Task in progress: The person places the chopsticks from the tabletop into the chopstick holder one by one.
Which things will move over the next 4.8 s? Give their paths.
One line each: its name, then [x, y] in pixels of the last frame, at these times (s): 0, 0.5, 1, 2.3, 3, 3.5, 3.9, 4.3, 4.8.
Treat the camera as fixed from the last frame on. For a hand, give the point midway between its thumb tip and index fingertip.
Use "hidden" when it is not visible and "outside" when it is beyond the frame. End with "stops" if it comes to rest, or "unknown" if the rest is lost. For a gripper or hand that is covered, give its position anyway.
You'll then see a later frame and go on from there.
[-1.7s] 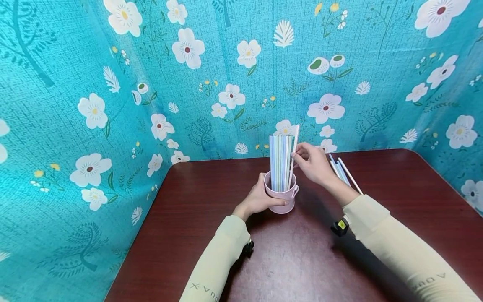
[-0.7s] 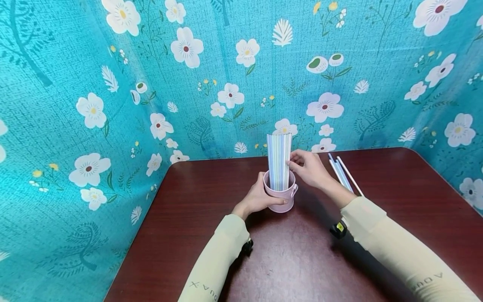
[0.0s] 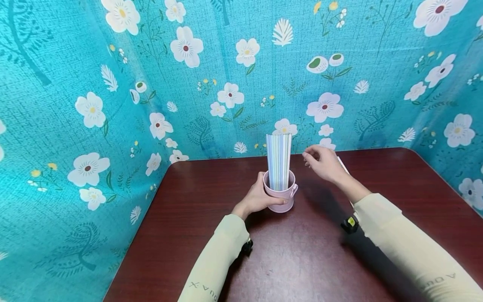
pale pink chopstick: hidden hidden hidden [337, 193] [336, 192] [330, 185] [325, 171] [324, 151] [322, 131]
right hand: [308, 155] [327, 163] [338, 170] [334, 184] [335, 182] [329, 175] [326, 160] [327, 143] [328, 124]

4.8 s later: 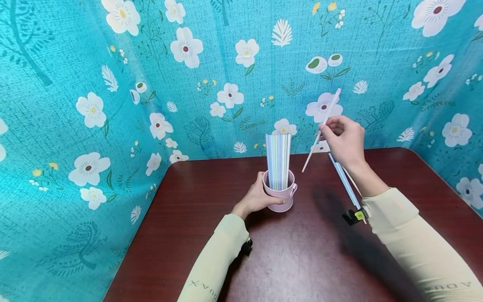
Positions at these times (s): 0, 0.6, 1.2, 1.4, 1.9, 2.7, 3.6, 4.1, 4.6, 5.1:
pale pink chopstick: [321, 131] [307, 135] [300, 146] [298, 147] [294, 156] [290, 161] stops
right hand: [327, 124] [312, 130] [305, 140] [302, 143] [297, 151] [293, 160] [297, 157] [319, 154] [338, 167] [341, 174]

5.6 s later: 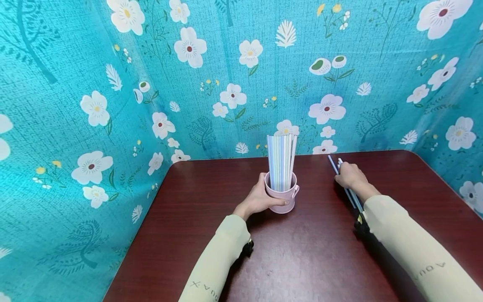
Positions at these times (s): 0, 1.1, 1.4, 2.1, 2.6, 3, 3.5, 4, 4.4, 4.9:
blue chopstick: [343, 184] [339, 189] [337, 192] [334, 192] [326, 182] [319, 162] [321, 138] [317, 135] [308, 143] [300, 153]
right hand: [344, 177] [337, 180] [336, 184] [333, 186] [326, 179] [323, 161] [323, 139] [320, 135] [310, 143] [302, 154]

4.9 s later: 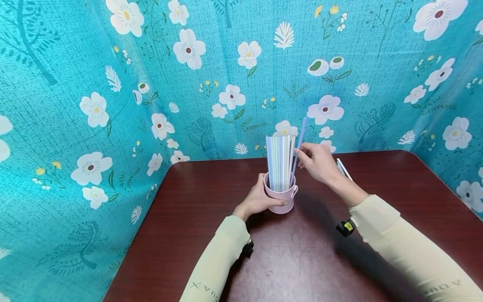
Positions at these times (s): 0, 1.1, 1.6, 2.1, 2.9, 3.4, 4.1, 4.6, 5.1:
blue chopstick: [298, 154] [292, 164] stops
pale green chopstick: hidden [349, 187] [349, 187] [349, 187] [349, 187] [350, 190] [346, 193] [342, 195] [338, 192]
right hand: [301, 154] [295, 169] [295, 166] [317, 147] [346, 172] [348, 179] [345, 183] [340, 187] [337, 181]

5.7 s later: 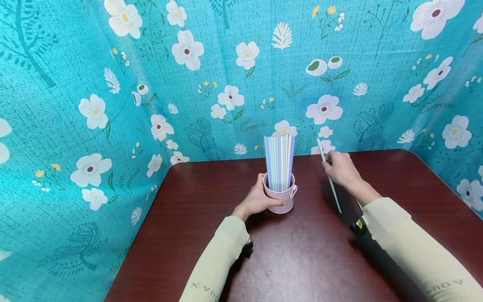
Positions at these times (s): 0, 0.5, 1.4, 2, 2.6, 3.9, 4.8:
pale green chopstick: [329, 175] [320, 151] [308, 142] [300, 152] [296, 161] [293, 164] [292, 165]
right hand: [329, 162] [325, 139] [314, 135] [306, 145] [300, 158] [297, 167] [336, 160]

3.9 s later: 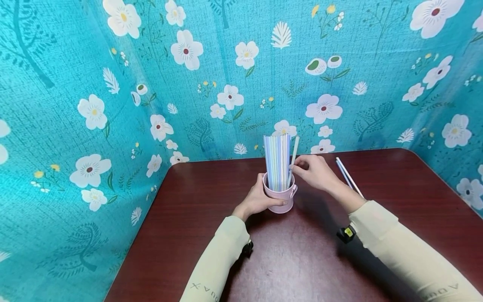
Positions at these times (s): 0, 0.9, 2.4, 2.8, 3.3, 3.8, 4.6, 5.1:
blue chopstick: [351, 186] [351, 186] hidden [344, 198] [339, 194] [330, 162] [314, 134] [302, 142]
right hand: [296, 166] [335, 159] unknown

